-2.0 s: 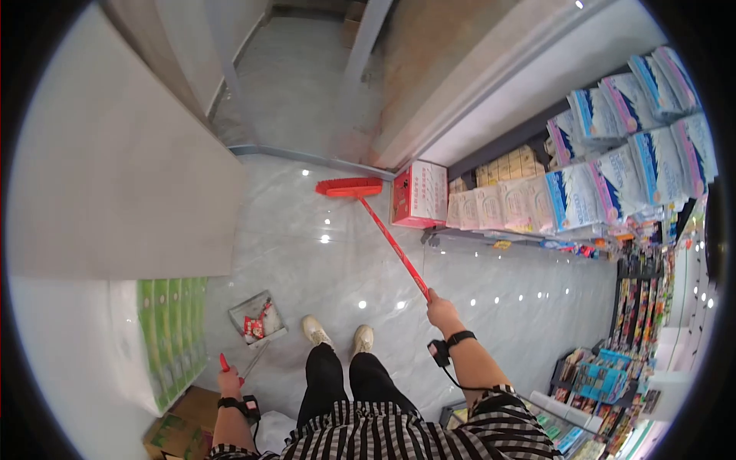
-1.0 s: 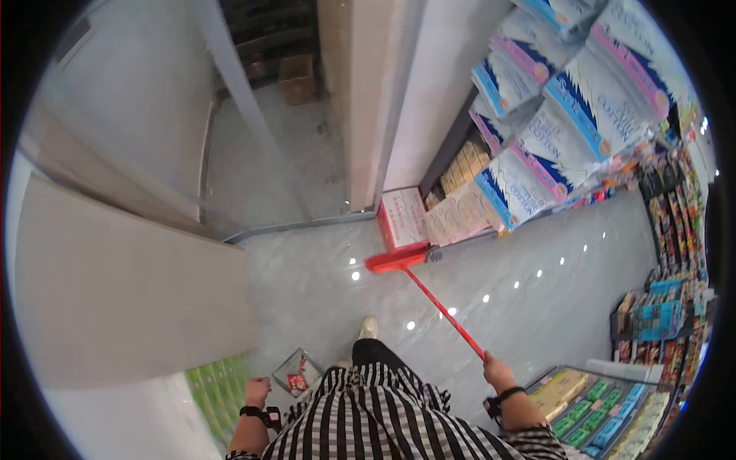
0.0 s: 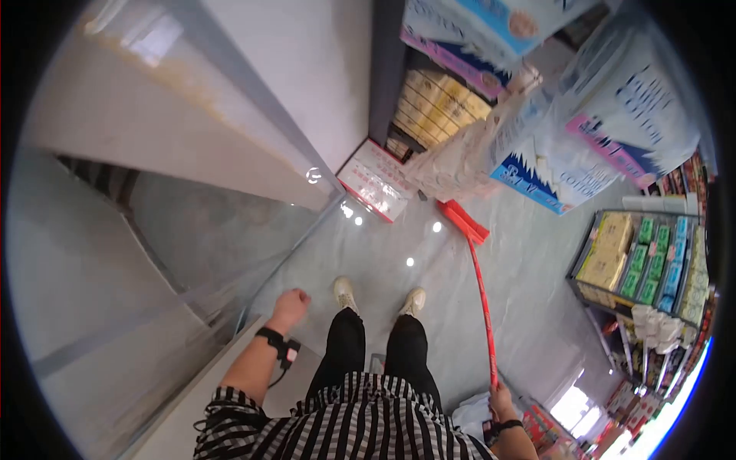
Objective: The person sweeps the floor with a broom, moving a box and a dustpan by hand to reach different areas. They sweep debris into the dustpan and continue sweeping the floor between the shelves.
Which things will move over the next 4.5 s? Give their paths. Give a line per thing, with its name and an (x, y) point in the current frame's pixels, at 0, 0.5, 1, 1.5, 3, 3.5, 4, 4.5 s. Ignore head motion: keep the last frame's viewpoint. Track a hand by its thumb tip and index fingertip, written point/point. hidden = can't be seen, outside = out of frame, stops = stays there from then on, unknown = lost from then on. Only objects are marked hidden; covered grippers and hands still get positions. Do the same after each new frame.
red broom: (476, 264) (460, 275) (466, 270) (453, 286) (468, 249) (469, 248) (471, 248) (461, 265)
red and white cardboard box: (376, 181) (376, 181) (376, 181) (376, 181) (378, 188) (370, 213) (357, 232) (343, 240)
left hand: (309, 299)/(304, 299) (393, 246)/(391, 235) (391, 314)/(387, 311) (384, 242)/(383, 232) (420, 195)/(420, 183) (388, 254)/(390, 251) (406, 236)/(401, 227) (380, 260)/(378, 252)
right hand: (491, 389)/(493, 389) (441, 362)/(447, 358) (456, 354)/(462, 351) (447, 376)/(453, 376) (449, 322)/(453, 322) (447, 321)/(452, 322) (452, 315)/(458, 313) (454, 339)/(457, 340)

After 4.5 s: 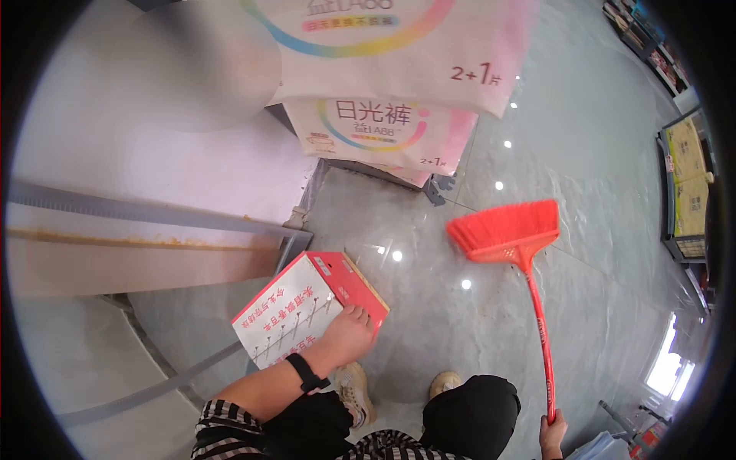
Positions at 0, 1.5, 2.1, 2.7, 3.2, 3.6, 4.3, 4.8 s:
red broom: (534, 287) (432, 278) (475, 314) (442, 316) (389, 274) (354, 267) (360, 272) (397, 278)
red and white cardboard box: (308, 313) (297, 340) (302, 345) (287, 349) (278, 351) (279, 350) (284, 353) (283, 362)
left hand: (372, 340)/(364, 324) (358, 336)/(355, 328) (357, 350)/(356, 346) (335, 341)/(333, 336) (334, 339)/(331, 333) (336, 341)/(332, 333) (338, 340)/(333, 336) (268, 316)/(252, 310)
right hand: (545, 419)/(551, 418) (510, 386)/(520, 384) (563, 389)/(568, 386) (538, 386)/(540, 384) (500, 349)/(506, 345) (458, 303)/(451, 283) (465, 289)/(456, 272) (495, 343)/(492, 324)

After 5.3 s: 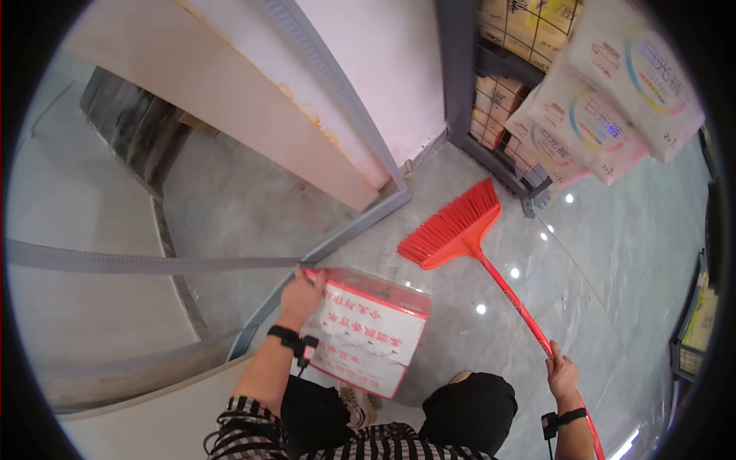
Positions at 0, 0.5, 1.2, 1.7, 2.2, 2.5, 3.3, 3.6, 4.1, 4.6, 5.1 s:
red broom: (489, 267) (489, 268) (491, 272) (446, 267) (474, 260) (474, 267) (487, 242) (475, 216) (501, 282) (487, 250) (485, 273)
clear plastic curtain strip with gray edges: (224, 161) (238, 169) (218, 203) (183, 230) (176, 239) (159, 237) (182, 226) (193, 225) (203, 228) (218, 215) (239, 210)
left hand: (324, 276)/(302, 272) (400, 185)/(406, 162) (359, 270)/(358, 260) (291, 304)/(288, 294) (275, 304)/(272, 296) (249, 298)/(246, 292) (246, 291)/(243, 287) (255, 293)/(254, 289) (260, 285)/(258, 277) (275, 269)/(274, 264) (297, 250)/(296, 246)
right hand: (549, 361)/(555, 341) (547, 365)/(553, 344) (564, 359)/(568, 340) (539, 313)/(536, 296) (569, 345)/(572, 324) (579, 324)/(577, 302) (570, 325)/(574, 304) (543, 297)/(547, 281) (537, 393)/(547, 377) (529, 356)/(537, 341) (540, 385)/(548, 368)

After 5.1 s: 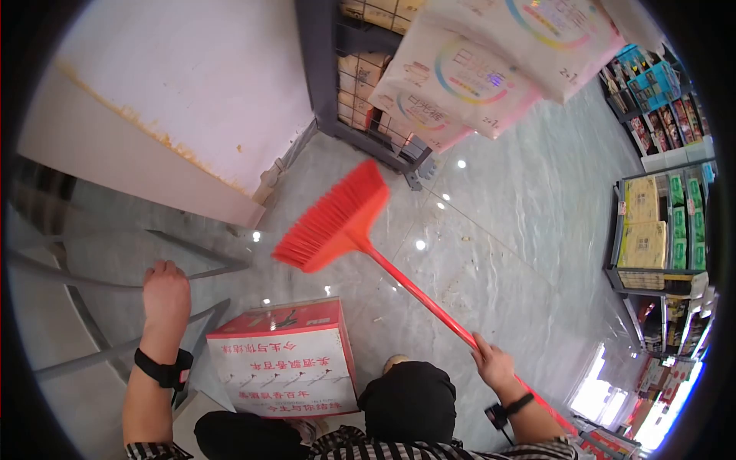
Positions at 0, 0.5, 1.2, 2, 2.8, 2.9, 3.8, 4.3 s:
red broom: (379, 259) (403, 252) (427, 268) (473, 254) (480, 210) (480, 214) (476, 259) (474, 255)
red and white cardboard box: (284, 358) (284, 358) (284, 358) (284, 358) (284, 358) (291, 358) (286, 348) (293, 291)
clear plastic curtain strip with gray edges: (115, 259) (116, 250) (137, 227) (153, 204) (137, 221) stops
left hand: (177, 287)/(176, 282) (181, 279)/(179, 275) (193, 242)/(191, 240) (230, 214)/(230, 207) (270, 301)/(272, 277) (277, 335)/(271, 305) (331, 385)/(324, 349) (294, 365)/(276, 362)
right hand: (474, 353)/(477, 334) (462, 352)/(467, 337) (486, 362)/(491, 346) (506, 354)/(512, 341) (491, 308)/(499, 295) (493, 314)/(502, 301) (483, 363)/(491, 350) (479, 360)/(485, 349)

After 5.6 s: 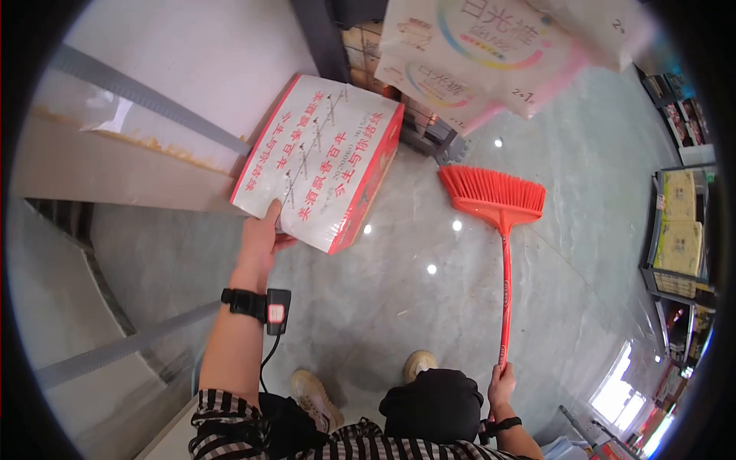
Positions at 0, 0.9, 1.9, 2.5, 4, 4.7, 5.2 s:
red broom: (506, 253) (476, 247) (484, 244) (471, 239) (426, 306) (384, 368) (349, 372)
red and white cardboard box: (322, 161) (326, 162) (333, 164) (337, 170) (326, 160) stops
left hand: (277, 200)/(285, 207) (280, 201)/(291, 215) (282, 203)/(289, 217) (285, 204)/(290, 220) (282, 203)/(291, 219) (206, 345)/(210, 339) outside
right hand: (497, 366)/(501, 368) (486, 373)/(494, 369) (492, 364)/(505, 348) (479, 358)/(493, 336) (517, 375)/(517, 357) (519, 419)/(511, 398) (529, 426)/(519, 403)

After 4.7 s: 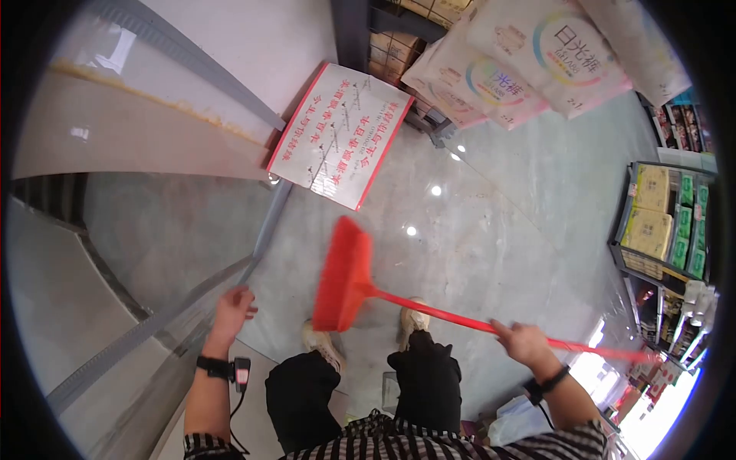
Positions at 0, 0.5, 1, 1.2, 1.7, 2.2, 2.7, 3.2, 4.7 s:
red broom: (397, 300) (375, 301) (576, 301) (532, 259) (608, 278) (615, 280) (652, 308) (444, 382) (621, 325)
left hand: (249, 295)/(249, 290) (247, 419)/(243, 412) outside/(242, 449) outside outside outside outside outside outside
right hand: (501, 339)/(494, 321) (509, 341)/(500, 323) (628, 367)/(630, 350) (594, 325)/(591, 312) (624, 335)/(622, 329) (564, 399)/(565, 395) (563, 352)/(558, 356) (281, 424)/(283, 424) (576, 418)/(562, 428)

